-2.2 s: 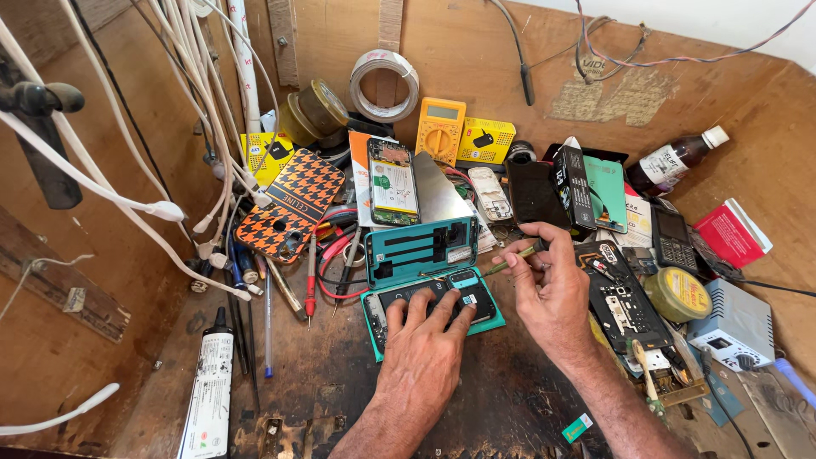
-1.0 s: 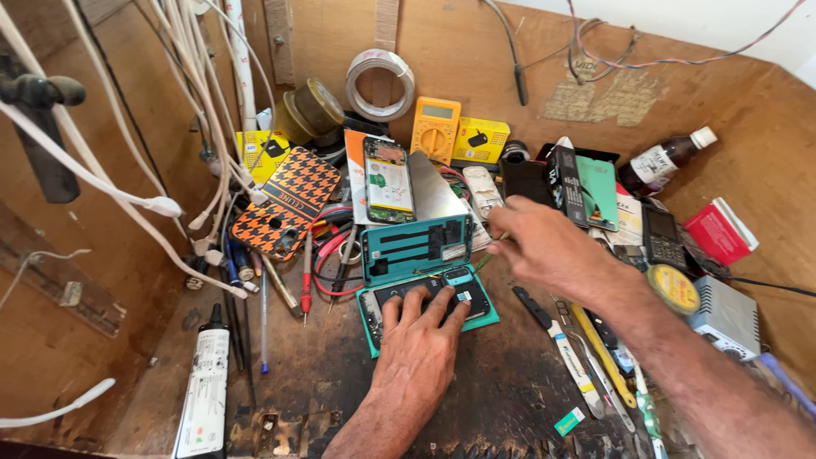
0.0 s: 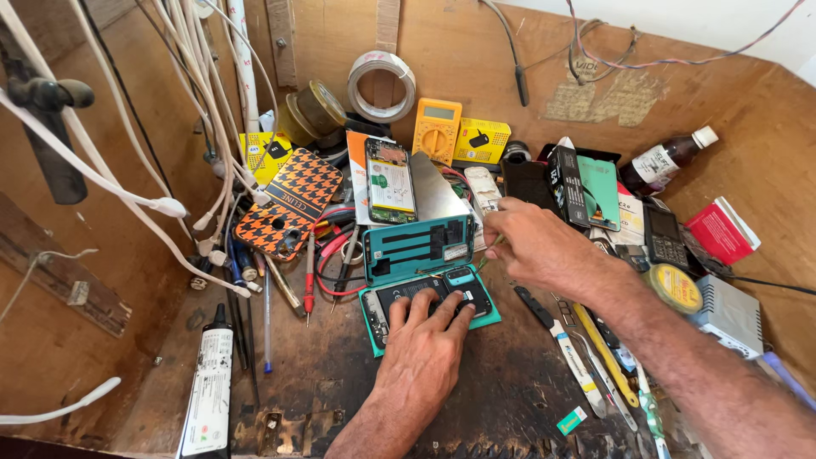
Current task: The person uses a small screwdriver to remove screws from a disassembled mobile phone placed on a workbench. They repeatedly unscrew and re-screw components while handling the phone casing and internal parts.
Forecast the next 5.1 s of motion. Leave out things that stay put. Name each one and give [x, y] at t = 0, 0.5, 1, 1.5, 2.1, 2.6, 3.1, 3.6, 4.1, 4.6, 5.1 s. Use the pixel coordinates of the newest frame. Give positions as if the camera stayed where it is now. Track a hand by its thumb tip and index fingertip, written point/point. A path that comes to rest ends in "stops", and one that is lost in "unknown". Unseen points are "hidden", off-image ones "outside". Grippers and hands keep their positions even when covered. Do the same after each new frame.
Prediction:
small yellow-green screwdriver with black cap: [491, 250] [491, 250] [489, 251] [491, 252] [493, 253] [549, 229] [561, 271] [548, 273] [550, 270] [519, 291] [505, 295]
right hand: [486, 255]/[498, 247] [486, 253]/[493, 242] [481, 250]/[499, 241] [480, 255]/[498, 247] [483, 247]/[495, 229] [544, 210]/[543, 205] [538, 280]/[545, 277] [532, 282]/[537, 277] [526, 276]/[533, 274] [499, 299]/[507, 297] [487, 305]/[492, 295]

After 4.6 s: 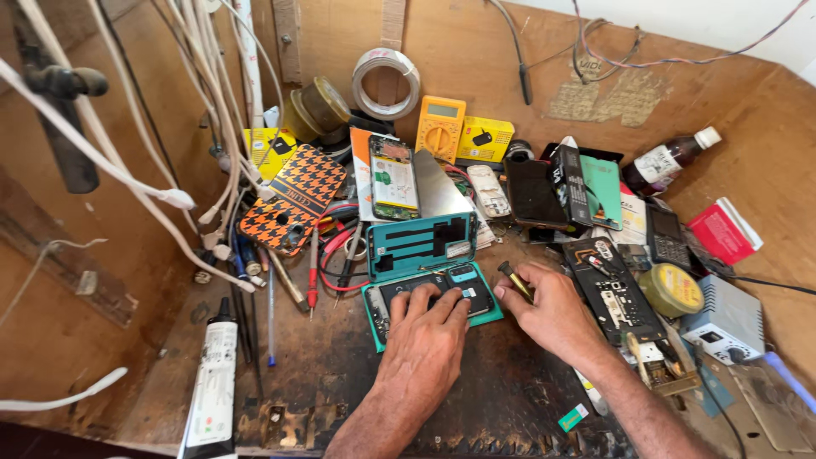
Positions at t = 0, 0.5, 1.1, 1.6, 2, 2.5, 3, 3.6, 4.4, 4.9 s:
small yellow-green screwdriver with black cap: [522, 286] [508, 289] [512, 292] [506, 293] [527, 292] [538, 300] [548, 306] [546, 313] [542, 299] [511, 294]
left hand: [462, 326]/[461, 300] [458, 326]/[457, 302] [460, 327]/[458, 302] [461, 326]/[458, 300] [468, 317]/[473, 289] [505, 299]/[508, 289] [512, 297]/[499, 284] [502, 296]/[486, 288] [507, 290]/[491, 285] [468, 321]/[465, 277]
right hand: [502, 293]/[510, 291] [490, 299]/[495, 290] [495, 300]/[497, 291] [489, 297]/[497, 292] [507, 292]/[508, 295] [516, 298]/[515, 295] [529, 300]/[528, 303] [520, 306]/[534, 304] [524, 293]/[534, 289] [500, 296]/[505, 288]

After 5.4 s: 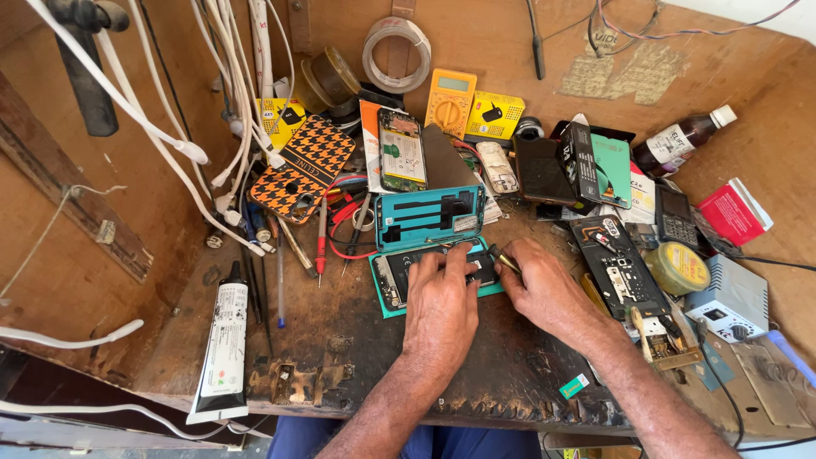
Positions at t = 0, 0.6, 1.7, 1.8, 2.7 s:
small yellow-green screwdriver with black cap: [510, 265] [512, 261] [532, 255] [532, 253] [525, 245]
left hand: [469, 287]/[466, 246] [469, 284]/[466, 246] [477, 298]/[482, 271] stops
right hand: [502, 271]/[509, 261] [499, 265]/[503, 257] [536, 253]/[557, 220] [535, 252]/[557, 221] [517, 240]/[537, 225]

